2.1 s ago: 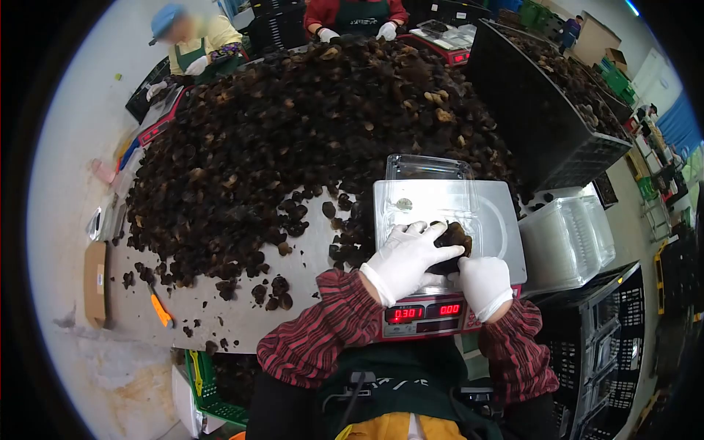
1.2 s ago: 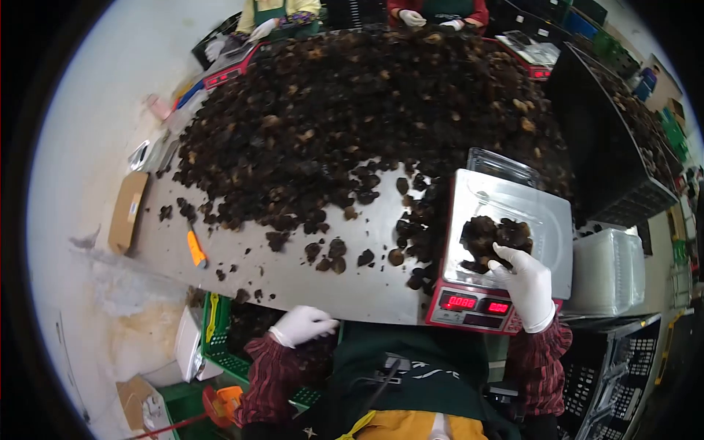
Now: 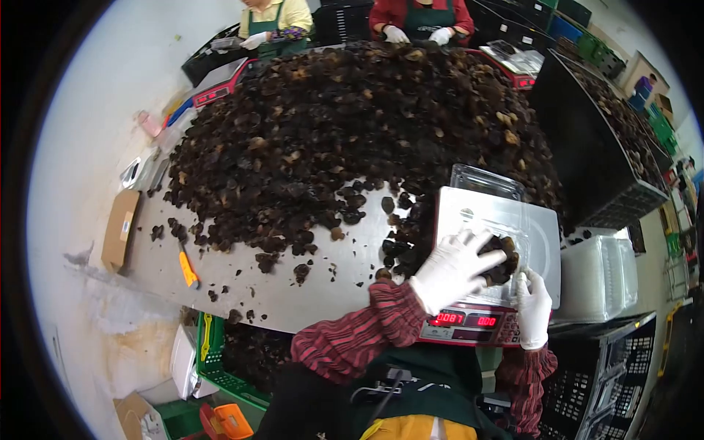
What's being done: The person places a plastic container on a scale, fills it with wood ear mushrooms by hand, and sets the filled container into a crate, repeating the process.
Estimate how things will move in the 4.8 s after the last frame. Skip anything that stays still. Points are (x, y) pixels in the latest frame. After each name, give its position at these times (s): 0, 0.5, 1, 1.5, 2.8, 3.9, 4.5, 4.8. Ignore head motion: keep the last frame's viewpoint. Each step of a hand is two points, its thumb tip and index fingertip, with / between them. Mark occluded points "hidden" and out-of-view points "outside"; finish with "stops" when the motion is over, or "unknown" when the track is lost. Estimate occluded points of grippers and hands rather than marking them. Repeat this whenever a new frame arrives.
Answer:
handful of wood ear mushrooms: hidden hidden hidden hidden hidden (372, 203) (395, 235) (517, 266)
left hand: (479, 279)/(497, 255) (348, 213)/(338, 192) (350, 274)/(355, 261) (380, 281)/(377, 253) (366, 212)/(366, 209) (364, 209)/(374, 196) (398, 237)/(409, 217) (512, 277)/(526, 253)
right hand: (520, 277)/(525, 269) (523, 277)/(524, 270) (536, 277)/(535, 272) (535, 280)/(533, 277) (532, 282)/(535, 274) (548, 290)/(548, 285) (531, 289)/(540, 271) (521, 276)/(524, 262)

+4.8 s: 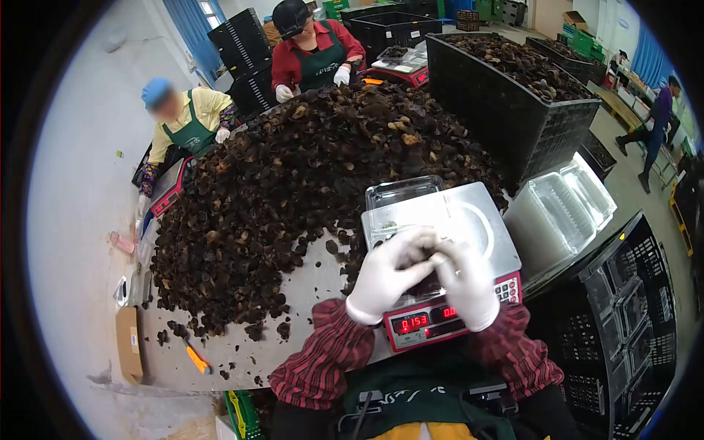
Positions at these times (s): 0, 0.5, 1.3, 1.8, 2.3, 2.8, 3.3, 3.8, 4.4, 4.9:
clear plastic clamshell container: (409, 225) (409, 225) (409, 225) (409, 225) (409, 225) (409, 225) (413, 245) (416, 266) (569, 264) hidden
handful of wood ear mushrooms: (427, 255) (428, 285) hidden hidden hidden hidden hidden hidden hidden hidden
left hand: (427, 266)/(430, 240) (394, 260)/(429, 273) (376, 326)/(372, 310) (366, 259)/(364, 245) (358, 288)/(355, 279) (369, 268)/(363, 259) (373, 219)/(366, 195) (382, 302)/(374, 281) (360, 302)/(355, 284) unknown
right hand: (436, 262)/(434, 248) (437, 279)/(434, 255) (508, 253)/(504, 253) (489, 261)/(487, 263) (484, 264)/(482, 265) (478, 266)/(475, 267) (464, 265)/(459, 264) (465, 271)/(456, 264) (611, 291)/(606, 274) unknown

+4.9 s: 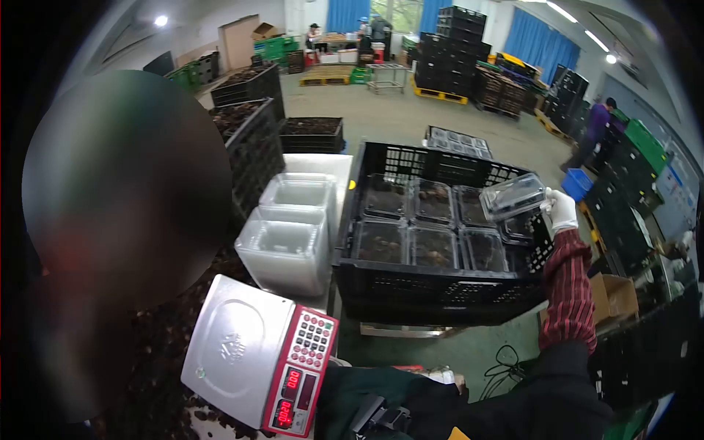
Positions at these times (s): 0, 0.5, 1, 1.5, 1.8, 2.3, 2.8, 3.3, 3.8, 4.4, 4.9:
clear plastic clamshell container: hidden hidden hidden (282, 216) (219, 224) (244, 310) (250, 306) stops

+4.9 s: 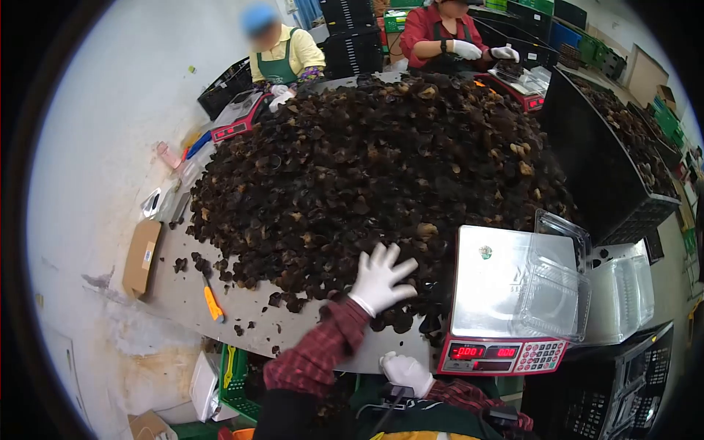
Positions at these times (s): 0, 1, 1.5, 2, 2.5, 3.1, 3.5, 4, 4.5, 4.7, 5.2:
left hand: (409, 288)/(410, 260) (393, 293)/(404, 274) (354, 295)/(364, 277) (380, 341)/(385, 328) (415, 311)/(421, 302) (316, 352)/(312, 341) (346, 327)/(351, 317) (263, 354)/(259, 346) (387, 312)/(387, 297) (358, 314)/(359, 308) (364, 300)/(370, 293)
right hand: (388, 367)/(385, 361) (389, 367)/(386, 360) (390, 365)/(389, 359) (390, 366)/(389, 360) (394, 374)/(392, 368) (389, 360)/(389, 360) (388, 361)/(389, 358) (390, 363)/(390, 357) (417, 397)/(421, 394) (496, 392)/(496, 394) (585, 322)/(595, 315)

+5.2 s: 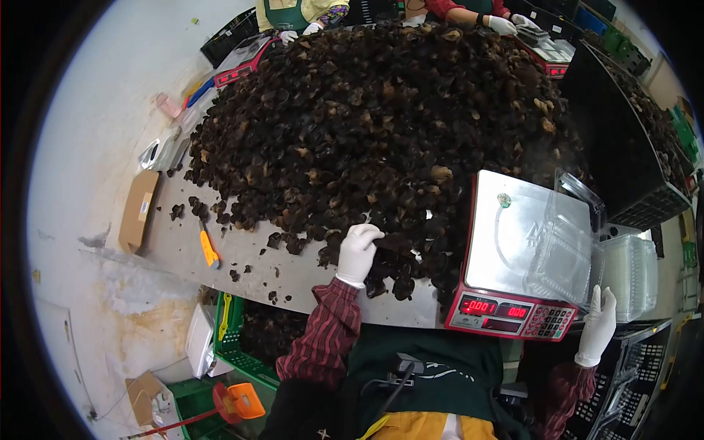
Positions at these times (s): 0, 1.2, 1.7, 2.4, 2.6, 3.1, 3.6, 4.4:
clear plastic clamshell container: (567, 247) (535, 239) (518, 226) stops
handful of wood ear mushrooms: (385, 244) (354, 235) (531, 250) (520, 253) stops
left hand: (371, 242)/(379, 234) (366, 242)/(362, 224) (517, 265)/(538, 251) (367, 180)/(361, 175) (360, 187)/(359, 181) (251, 304)/(249, 294) (367, 267)/(357, 243) (361, 261)/(359, 249)
right hand: (598, 293)/(607, 288) (571, 284)/(567, 285) (552, 275)/(546, 277) (558, 275)/(549, 279) (557, 274)/(549, 277) (572, 273)/(563, 276) (580, 285)/(571, 288) (573, 278)/(567, 280)

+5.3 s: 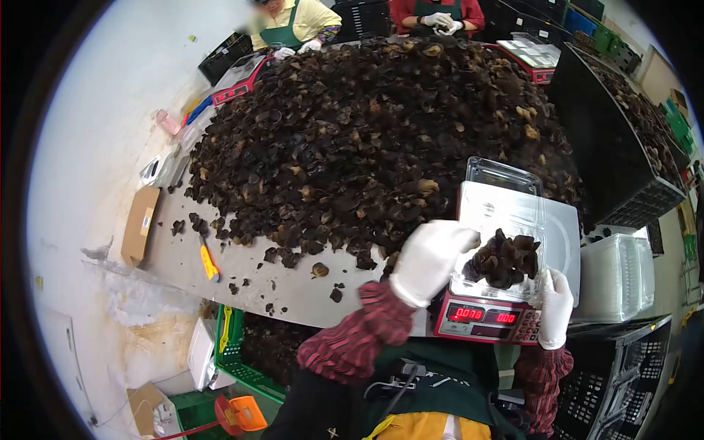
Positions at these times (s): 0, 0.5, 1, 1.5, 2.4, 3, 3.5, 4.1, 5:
handful of wood ear mushrooms: hidden (385, 287) (385, 287) (382, 287) (457, 261) (498, 262) (486, 257) hidden hidden
left hand: (464, 253)/(472, 235) (380, 272)/(380, 265) (352, 217)/(354, 210) (391, 298)/(384, 268) (473, 248)/(485, 234) (508, 250)/(516, 228) (405, 227)/(408, 218) (501, 238)/(512, 222) (513, 269)/(528, 266)
right hand: (547, 271)/(541, 271) (554, 276)/(548, 277) (560, 282)/(554, 285) (556, 281)/(551, 282) (535, 272)/(540, 269) (536, 267)/(539, 262) (547, 278)/(547, 273) stops

